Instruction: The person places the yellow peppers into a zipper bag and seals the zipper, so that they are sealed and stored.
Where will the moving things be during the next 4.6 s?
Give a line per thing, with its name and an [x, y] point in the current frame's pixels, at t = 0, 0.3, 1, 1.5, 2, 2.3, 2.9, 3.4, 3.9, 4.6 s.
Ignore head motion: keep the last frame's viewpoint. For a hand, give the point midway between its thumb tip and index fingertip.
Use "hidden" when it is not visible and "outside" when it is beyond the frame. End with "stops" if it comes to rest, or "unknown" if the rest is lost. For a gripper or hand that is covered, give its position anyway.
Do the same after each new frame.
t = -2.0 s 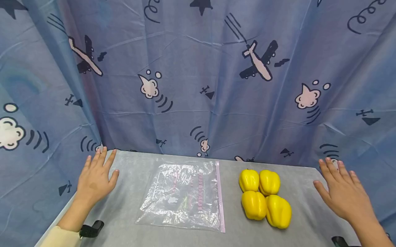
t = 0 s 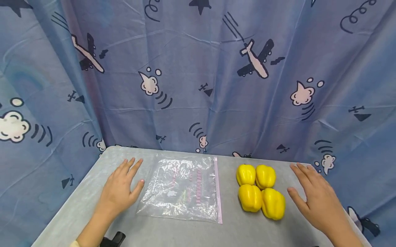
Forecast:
left hand: [150, 169] [158, 174] [180, 183] [195, 188] [202, 189] [203, 192] stops
right hand: [294, 175] [278, 180] [239, 188] [228, 190] [227, 192] [225, 192] [224, 190] [224, 189] stops

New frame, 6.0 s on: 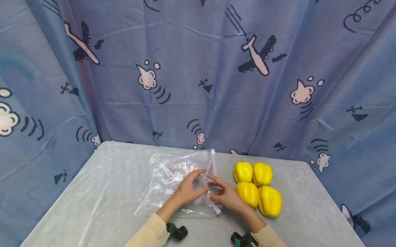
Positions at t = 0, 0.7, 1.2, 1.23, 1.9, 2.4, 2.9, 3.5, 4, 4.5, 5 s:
yellow bell pepper: [247, 194] [247, 194] [247, 194] [247, 194] [247, 194] [245, 194] [244, 194] [242, 195] [233, 188] [218, 186] [214, 184]
right hand: [214, 185] [215, 186] [224, 189] [225, 189] [244, 187] [245, 190] [246, 193] [244, 193] [237, 184] [224, 181] [221, 180]

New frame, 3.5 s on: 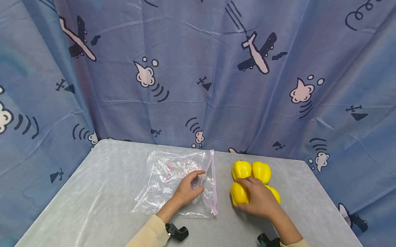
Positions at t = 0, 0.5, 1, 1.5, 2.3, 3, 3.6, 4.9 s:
yellow bell pepper: [241, 194] [232, 187] [217, 185] [212, 183] [213, 183] [211, 184] [208, 185] [198, 185]
right hand: [243, 192] [236, 183] [223, 181] [219, 179] [220, 178] [223, 179] [221, 180] [212, 180]

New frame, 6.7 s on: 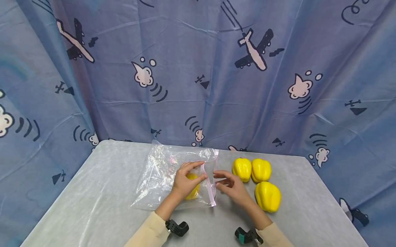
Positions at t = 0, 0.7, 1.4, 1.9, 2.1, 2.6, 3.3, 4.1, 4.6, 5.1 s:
yellow bell pepper: [268, 196] [268, 196] [268, 196] [266, 196] [265, 196] [262, 193] [235, 185] [218, 180] [212, 183] [211, 182]
right hand: [221, 178] [249, 178] [266, 182] [265, 186] [265, 187] [262, 183] [241, 176] [226, 172] [219, 175] [221, 177]

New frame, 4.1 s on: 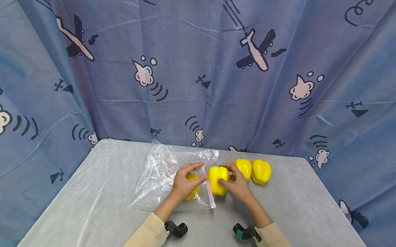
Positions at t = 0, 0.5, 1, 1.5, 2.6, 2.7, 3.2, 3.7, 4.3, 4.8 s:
yellow bell pepper: [218, 180] [212, 184] [211, 183] [209, 182] [203, 179] [202, 179] [200, 179] [193, 173] [196, 181] [196, 181]
right hand: [226, 172] [219, 175] [221, 177] [220, 175] [218, 175] [217, 175] [215, 174] [212, 176] [214, 178] [217, 178]

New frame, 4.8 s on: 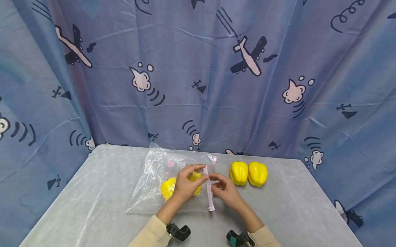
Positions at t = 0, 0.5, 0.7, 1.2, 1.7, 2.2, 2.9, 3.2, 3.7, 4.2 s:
right hand: [214, 180] [226, 175] [231, 172] [247, 167] [262, 165] [268, 166] [265, 168] [265, 168] [264, 169] [267, 167]

